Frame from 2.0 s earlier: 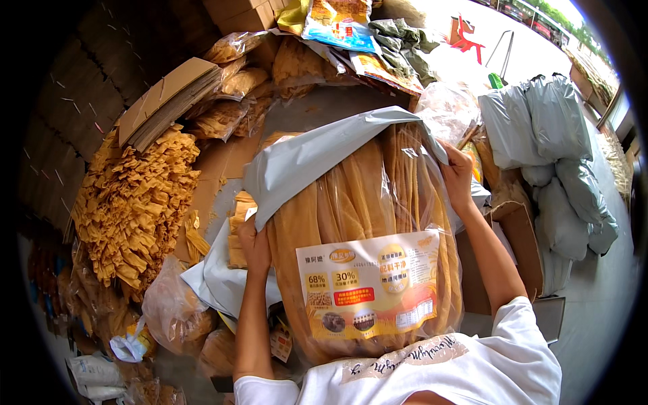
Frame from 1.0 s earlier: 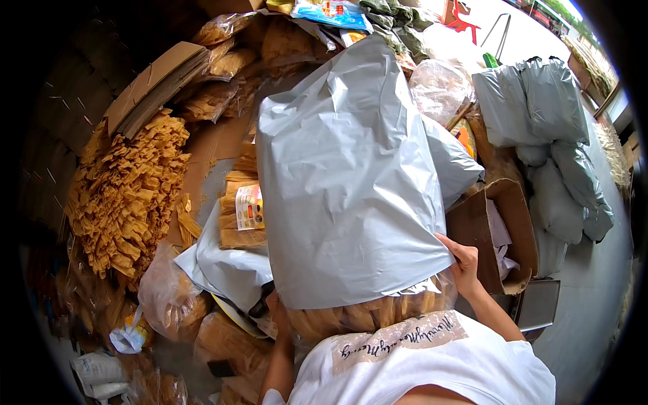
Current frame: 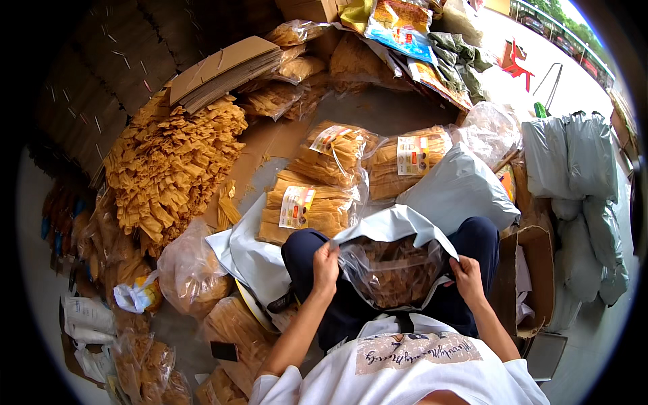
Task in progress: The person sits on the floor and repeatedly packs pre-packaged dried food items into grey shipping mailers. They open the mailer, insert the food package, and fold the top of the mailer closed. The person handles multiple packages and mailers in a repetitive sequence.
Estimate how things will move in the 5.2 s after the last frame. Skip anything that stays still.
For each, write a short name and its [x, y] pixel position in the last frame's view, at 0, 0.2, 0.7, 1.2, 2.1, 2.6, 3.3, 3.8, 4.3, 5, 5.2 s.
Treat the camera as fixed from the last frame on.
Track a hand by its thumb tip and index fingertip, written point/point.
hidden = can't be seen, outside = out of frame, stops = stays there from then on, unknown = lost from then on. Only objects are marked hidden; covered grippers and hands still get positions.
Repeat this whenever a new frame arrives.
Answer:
clear labeled pack of dried tofu sticks: [393, 271] [391, 254] [392, 269] [389, 273] [384, 255] [391, 254] [385, 259] [386, 252] [380, 250] hidden hidden
grey plastic shipping mailer: [395, 231] [395, 222] [399, 249] [392, 249] [391, 245] [396, 244] [385, 246] [379, 242] stops
left hand: [339, 244]/[345, 242] [323, 197]/[329, 199] [364, 181]/[364, 183] [363, 182]/[362, 183] [400, 304]/[410, 285] [415, 289]/[418, 278] [351, 272]/[342, 248] [336, 237]/[334, 241] [342, 242]/[325, 241] [379, 229]/[363, 246] [390, 227]/[374, 240]
right hand: [449, 260]/[448, 273] [460, 258]/[463, 275] [417, 329]/[431, 329] [379, 223]/[373, 209] [430, 314]/[429, 301] [443, 307]/[440, 299] [420, 277]/[424, 247] [422, 241]/[422, 244] [434, 227]/[431, 215] [362, 265]/[364, 234] [359, 261]/[363, 238]

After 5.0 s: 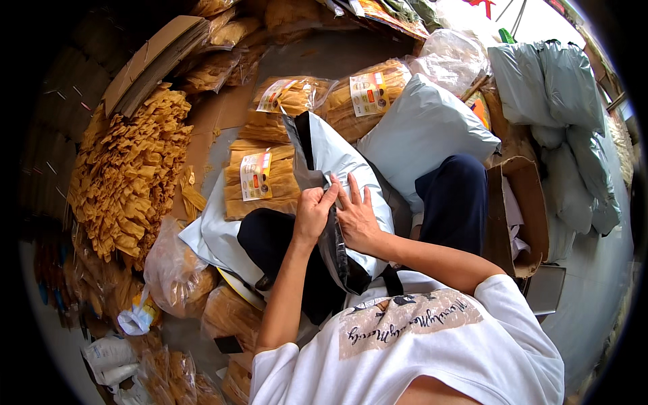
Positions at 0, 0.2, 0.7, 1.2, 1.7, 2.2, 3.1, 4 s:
grey plastic shipping mailer: [344, 197] [341, 195] [342, 192] [343, 188] [348, 183] [344, 190] stops
left hand: [339, 187]/[326, 210] [352, 182]/[337, 200] [355, 189]/[341, 201] [362, 189]/[354, 196] [368, 200]/[367, 204] [361, 207]/[359, 208] [366, 206]/[365, 207] [367, 207]/[366, 208]
right hand: [332, 229]/[326, 194] [328, 225]/[327, 198] [341, 260]/[333, 229] [337, 247]/[329, 228] [352, 266]/[341, 252] [377, 249]/[366, 245] [342, 130]/[346, 117] [360, 115]/[360, 122]

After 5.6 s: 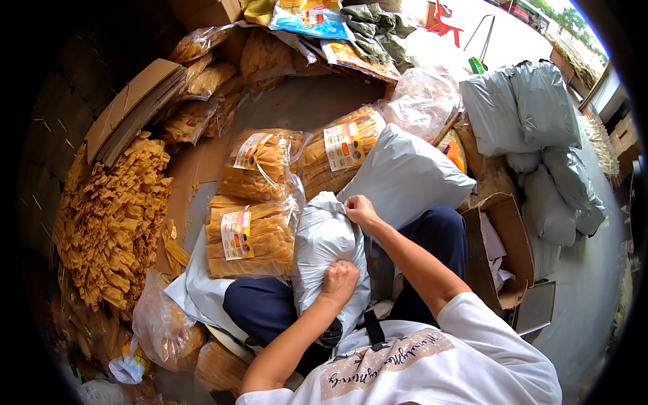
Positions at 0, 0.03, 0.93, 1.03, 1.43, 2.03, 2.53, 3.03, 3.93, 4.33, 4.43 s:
grey plastic shipping mailer: [330, 258] [329, 259] [333, 258] [326, 259] [329, 265] [317, 267] [321, 268] [327, 263] [344, 262] [341, 242] [357, 226]
thin translucent adhesive backing strip: hidden hidden hidden hidden hidden hidden [368, 272] [472, 247] hidden hidden hidden
left hand: [344, 273]/[343, 273] [345, 273]/[343, 272] [348, 274]/[348, 269] [344, 284]/[345, 276] [334, 312]/[328, 309] [342, 317]/[341, 312] [340, 317]/[342, 314] [354, 322]/[346, 324] [336, 270]/[329, 250] [351, 279]/[325, 267] [370, 264]/[355, 247]
right hand: [342, 209]/[348, 211] [341, 210]/[346, 211] [331, 243]/[335, 212] [339, 248]/[348, 216] [361, 326]/[350, 295] [343, 312]/[329, 296] [377, 266]/[373, 265] [515, 234]/[507, 231] [386, 266]/[389, 235] [353, 259]/[355, 226] [382, 208]/[379, 191]

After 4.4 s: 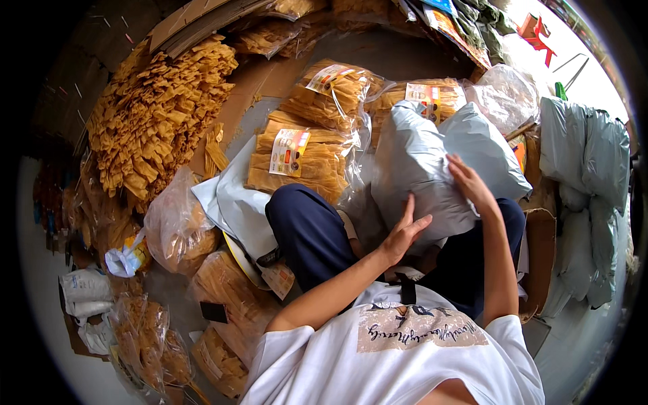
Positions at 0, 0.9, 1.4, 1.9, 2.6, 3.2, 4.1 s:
clear labeled pack of dried tofu sticks: [304, 160] [304, 160] [304, 160] [301, 134] [406, 248] [389, 210] [395, 202]
grey plastic shipping mailer: [241, 208] [241, 208] [241, 208] [241, 208] [241, 208] [260, 203] [264, 199]
left hand: [424, 217]/[410, 198] [323, 226]/[324, 220] [346, 210]/[348, 211] [302, 132]/[308, 136] [287, 260]/[297, 271] [280, 231]/[279, 226] [279, 242]/[278, 241]
right hand: [449, 170]/[449, 154] [439, 185]/[446, 157] [440, 194]/[448, 164] [427, 184]/[439, 146] [565, 245]/[562, 230] [450, 325]/[452, 320] [450, 320]/[452, 318]

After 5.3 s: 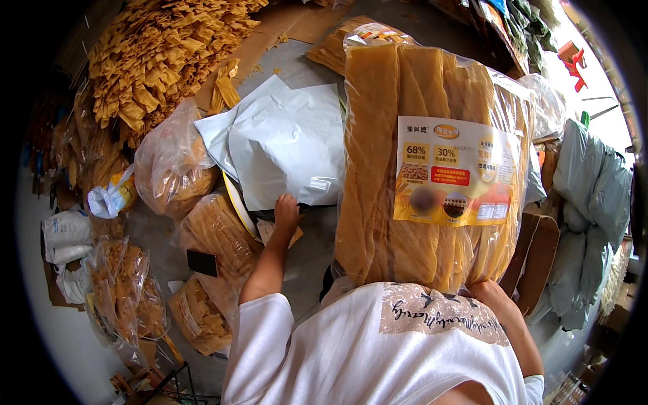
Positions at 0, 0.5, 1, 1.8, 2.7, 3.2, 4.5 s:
grey plastic shipping mailer: [287, 149] [287, 149] [286, 148] [285, 139] outside hidden [513, 80]
left hand: [299, 207]/[295, 205] [312, 204]/[310, 200] [305, 201]/[304, 200] [294, 172]/[295, 175] unknown

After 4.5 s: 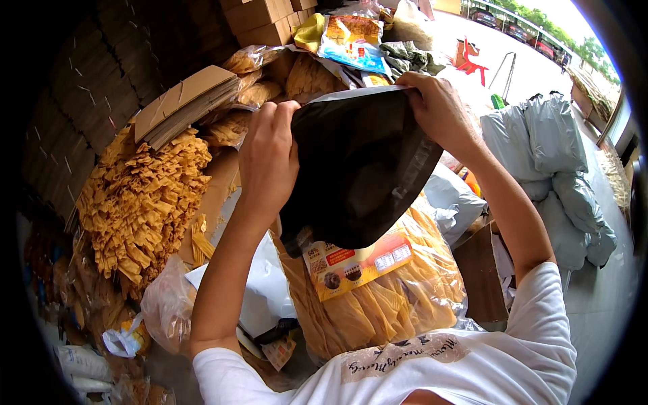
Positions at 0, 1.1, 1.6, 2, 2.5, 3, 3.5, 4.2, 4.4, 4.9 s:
clear labeled pack of dried tofu sticks: [370, 273] [370, 273] [370, 273] [370, 273] [377, 246] [377, 272] [387, 338] [341, 289] [338, 250] [332, 267]
grey plastic shipping mailer: [356, 162] [314, 146] [432, 178] [320, 154] [350, 167] [359, 198] [355, 232] [327, 221] [331, 257] [326, 259]
left hand: [293, 136]/[295, 113] [227, 171]/[229, 165] [258, 213]/[258, 209] [243, 188]/[251, 190] [259, 218]/[264, 215] [268, 259]/[272, 253] [296, 336]/[296, 330] [206, 283]/[199, 267] [185, 230]/[176, 211] [236, 183]/[242, 175]
right hand: [414, 94]/[401, 84] [406, 112]/[397, 107] [405, 154]/[394, 153] [414, 141]/[413, 140] [459, 141]/[454, 131] [453, 217]/[445, 203] [464, 287]/[456, 277] [427, 252]/[425, 244] [441, 231]/[440, 231] [416, 297]/[416, 298]

